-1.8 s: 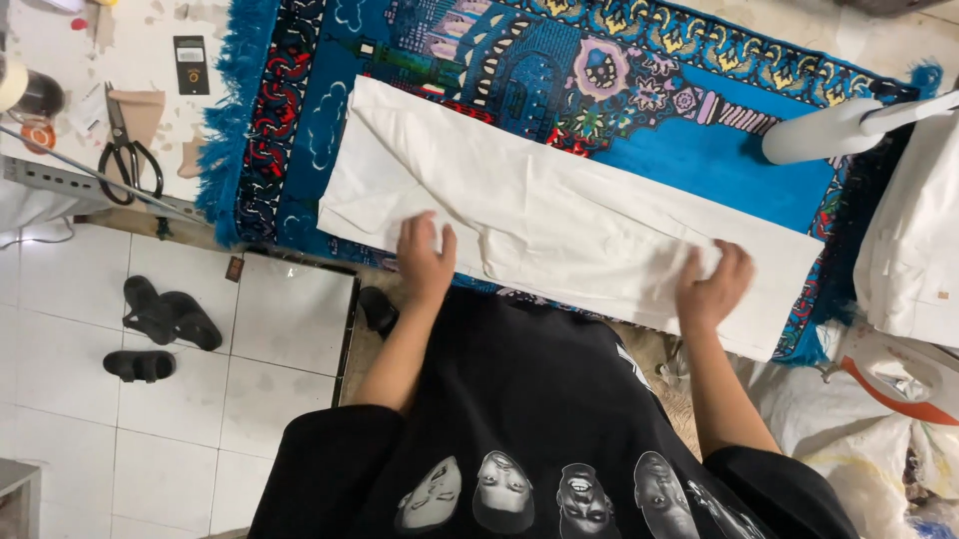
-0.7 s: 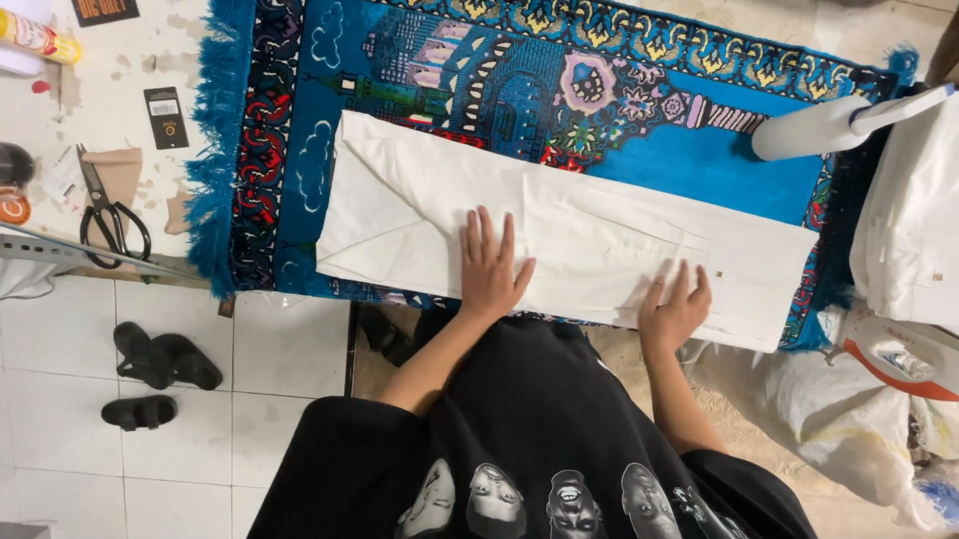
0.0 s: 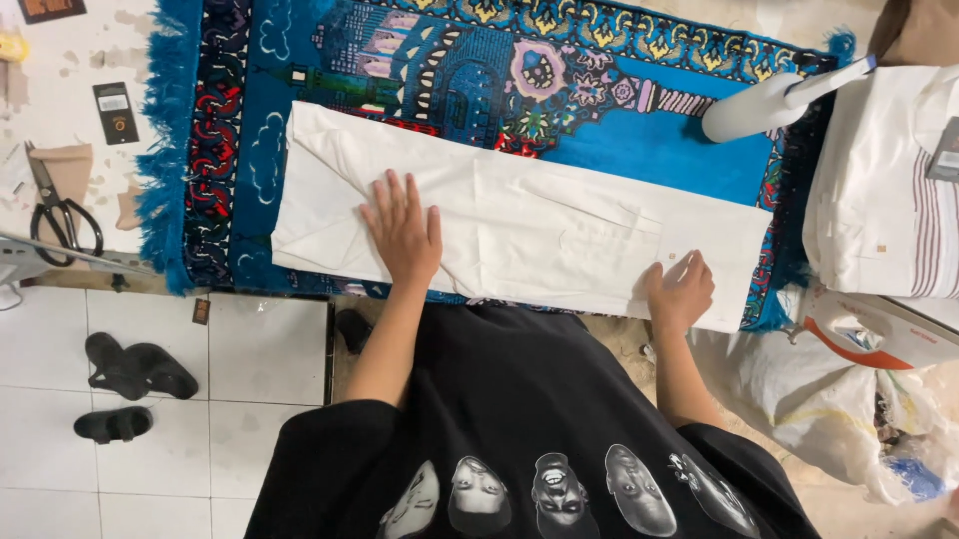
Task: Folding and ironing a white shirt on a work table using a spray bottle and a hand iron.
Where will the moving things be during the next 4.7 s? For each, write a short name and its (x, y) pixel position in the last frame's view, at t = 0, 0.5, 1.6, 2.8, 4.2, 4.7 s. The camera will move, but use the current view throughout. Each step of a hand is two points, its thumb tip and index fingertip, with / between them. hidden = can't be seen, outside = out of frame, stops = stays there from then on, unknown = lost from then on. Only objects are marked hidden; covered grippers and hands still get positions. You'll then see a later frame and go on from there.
white shirt: (520, 222) (509, 223) (489, 220) (511, 216) (523, 226) (519, 222)
left hand: (435, 205)/(409, 176) (422, 218)/(406, 183) (395, 232)/(352, 181) (434, 162)/(425, 149) (396, 135)/(396, 132) (415, 145)/(420, 109)
right hand: (658, 265)/(697, 252) (650, 247)/(664, 228) (511, 204)/(512, 181) (462, 93)/(475, 79) (436, 162)/(446, 121) (416, 214)/(414, 156)

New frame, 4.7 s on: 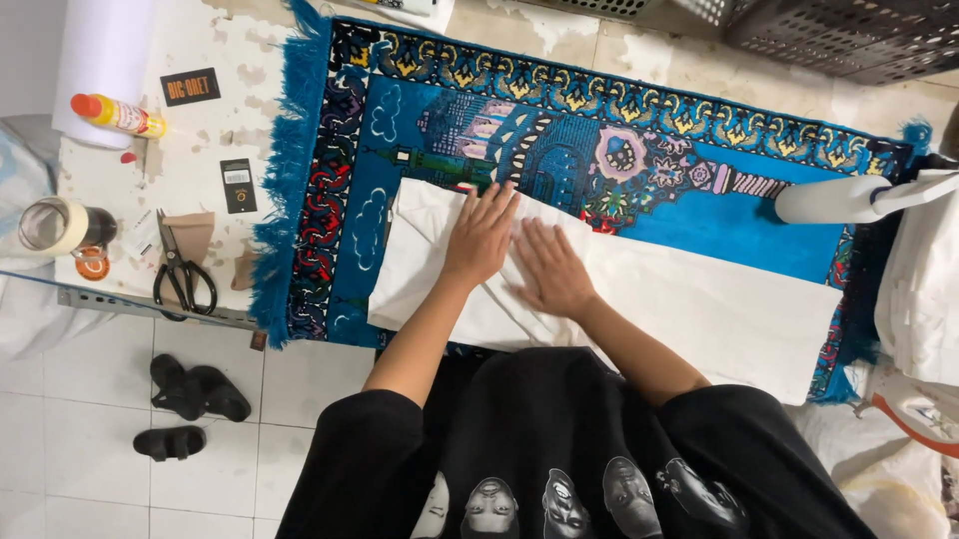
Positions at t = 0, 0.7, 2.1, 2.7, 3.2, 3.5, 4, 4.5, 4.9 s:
white shirt: (599, 293) (603, 297) (603, 297) (603, 297) (588, 284) (583, 283) (584, 287) (603, 298) (547, 293)
left hand: (513, 227)/(521, 195) (531, 252)/(555, 211) (578, 297)/(591, 260) (583, 299)/(606, 280) (610, 361)/(622, 331) (606, 358)/(620, 329) (606, 355)/(620, 326) (611, 359)/(627, 331) (641, 302)/(628, 285)
right hand: (508, 287)/(510, 235) (528, 320)/(536, 278) (597, 264)/(605, 234) (807, 328)/(845, 310) (776, 352)/(808, 361) (792, 362)/(826, 367) (794, 357)/(819, 364) (815, 355)/(831, 342) (641, 393)/(641, 363)

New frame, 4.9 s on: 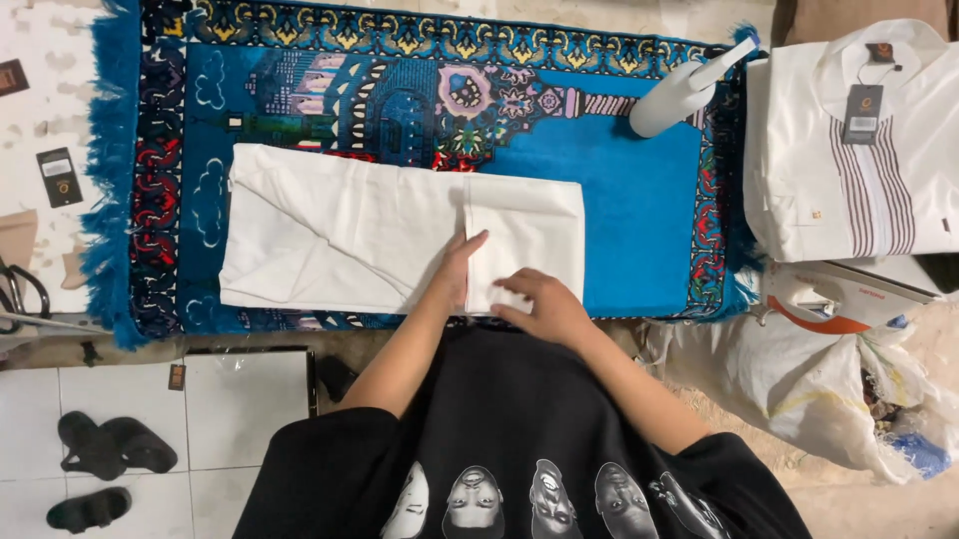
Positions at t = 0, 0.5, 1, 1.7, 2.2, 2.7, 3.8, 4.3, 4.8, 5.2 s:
white shirt: (405, 237) (404, 238) (406, 235) (406, 235) (406, 235) (412, 231) (484, 222) stops
white spray bottle: (679, 94) (679, 94) (679, 94) (679, 94) (679, 94) (679, 94) (679, 94) (679, 94) (671, 93) (671, 268)
left hand: (492, 225)/(488, 217) (475, 242)/(462, 225) (464, 243)/(448, 213) (506, 227)/(489, 183) (502, 222)/(489, 183) (360, 297)/(326, 319) (347, 288)/(317, 283) (561, 285)/(572, 250) (486, 297)/(475, 267) (413, 342)/(407, 327)
right hand: (496, 312)/(495, 284) (542, 260)/(564, 223) (544, 256)/(561, 220) (547, 205)/(562, 174) (545, 258)/(571, 219) (560, 244)/(569, 240) (588, 294)/(596, 264) (725, 282)/(722, 282) (669, 59)/(736, 49) (674, 256)/(710, 194)

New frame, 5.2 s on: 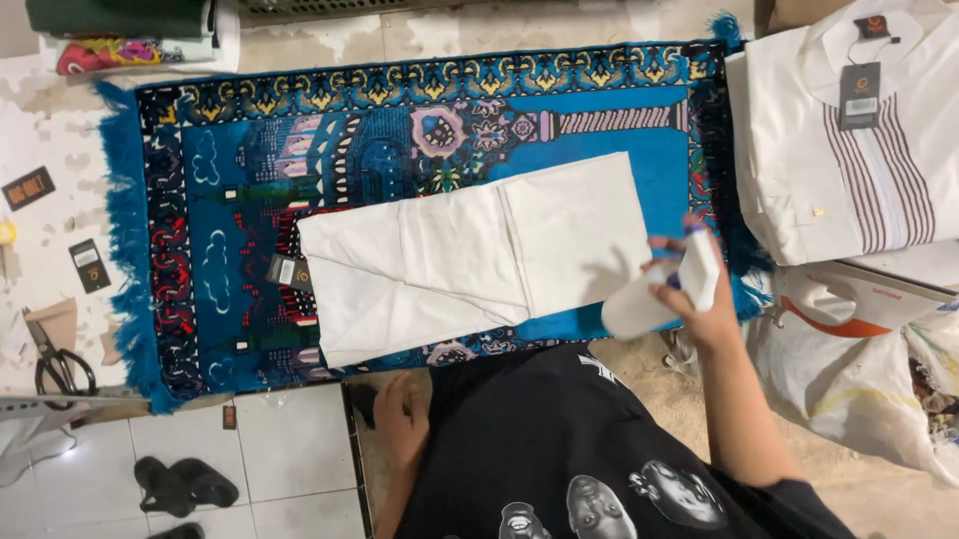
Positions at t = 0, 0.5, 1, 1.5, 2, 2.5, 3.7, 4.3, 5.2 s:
white spray bottle: (659, 295) (614, 368) (610, 371) (631, 364) (678, 302) (718, 177) (708, 219) stops
white and orange hand iron: (847, 299) (847, 299) (847, 299) (847, 299) (847, 299) (847, 299) (847, 299) (684, 365) (547, 276)
left hand: (414, 390)/(408, 374) (526, 189)/(518, 180) (508, 178)/(502, 185) (543, 254)/(526, 210) (535, 327)/(534, 305) (529, 329)/(537, 303) (522, 335)/(534, 316) (324, 341)/(297, 327) (275, 301)/(248, 289)
right hand: (654, 290)/(685, 221) (580, 363)/(599, 322) (585, 364)/(598, 342) (608, 349)/(618, 334) (659, 280)/(698, 258) (723, 142)/(783, 150) (791, 311)/(872, 345) (699, 375)/(706, 354) (547, 267)/(568, 266)

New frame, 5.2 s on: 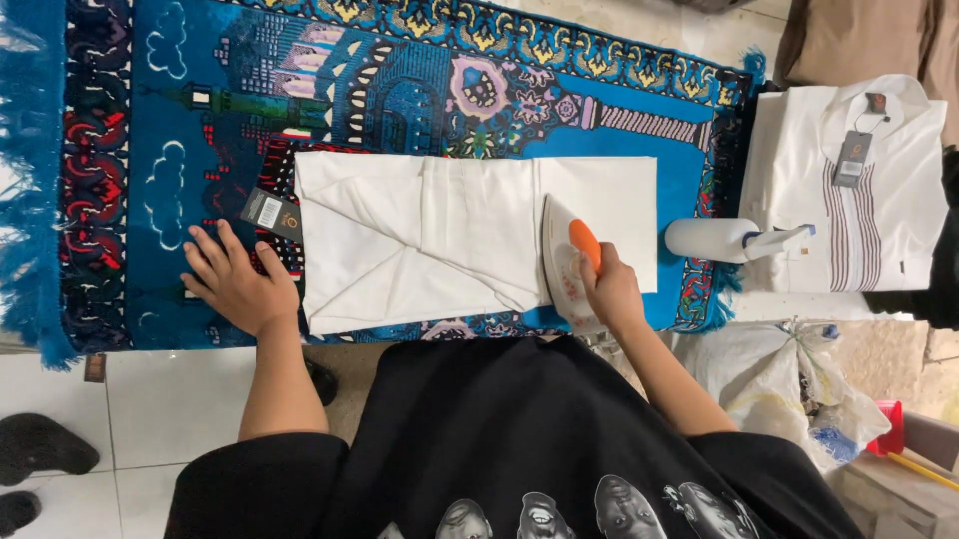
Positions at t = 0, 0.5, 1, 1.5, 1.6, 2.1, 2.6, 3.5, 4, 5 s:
white and orange hand iron: (574, 265) (601, 203) (621, 226) (639, 281) (660, 276) (578, 295) (629, 254) (559, 277) (638, 276) (674, 381)
left hand: (254, 243)/(217, 222) (255, 243)/(220, 221) (258, 243)/(220, 223) (255, 242)/(219, 221) (254, 241)/(219, 220) (255, 241)/(218, 219) (254, 240)/(217, 220) (258, 241)/(223, 219) (261, 243)/(224, 220) (243, 220)/(237, 210)
right hand: (580, 257)/(593, 258) (601, 176)/(618, 193) (630, 200)/(626, 214) (649, 273)/(653, 290) (674, 266)/(671, 289) (579, 287)/(586, 300) (643, 234)/(643, 262) (554, 264)/(561, 286) (652, 267)/(649, 295) (675, 385)/(667, 366)

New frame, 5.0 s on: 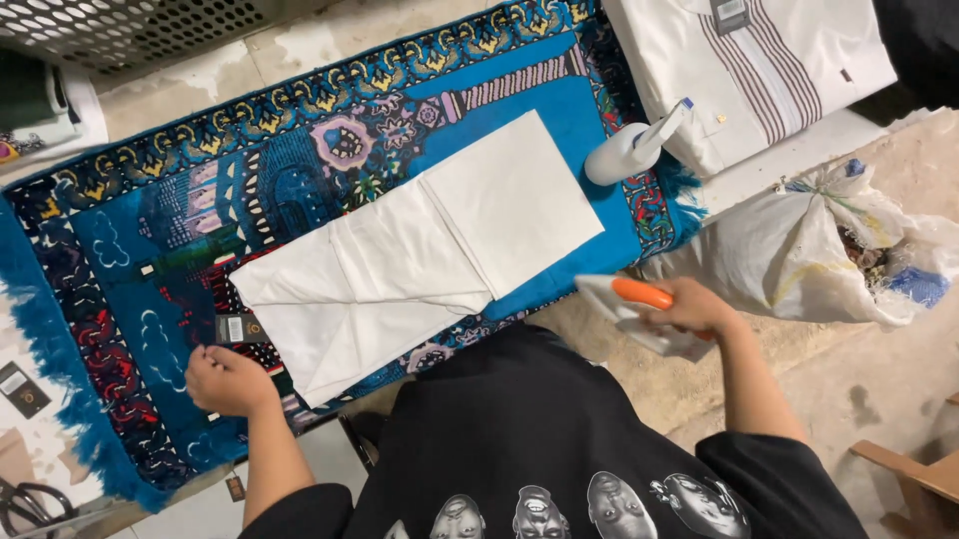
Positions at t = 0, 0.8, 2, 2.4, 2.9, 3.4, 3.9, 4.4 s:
white shirt: (418, 255) (419, 253) (421, 250) (415, 254) (412, 262) (347, 306) (336, 304) (312, 315)
white and orange hand iron: (644, 313) (716, 195) (700, 207) stops
left hand: (202, 352)/(197, 345) (431, 178)/(424, 178) (434, 170)/(426, 173) (427, 172)/(416, 167) (520, 232)/(491, 206) (360, 289)/(340, 265) (283, 329)/(272, 306) (278, 310)/(232, 287)
right hand: (647, 316)/(639, 299) (693, 208)/(715, 202) (609, 253)/(603, 245) (571, 212)/(591, 189) (546, 221)/(548, 202) (397, 368)/(380, 331) (381, 312)/(367, 276) (367, 287)/(363, 247)

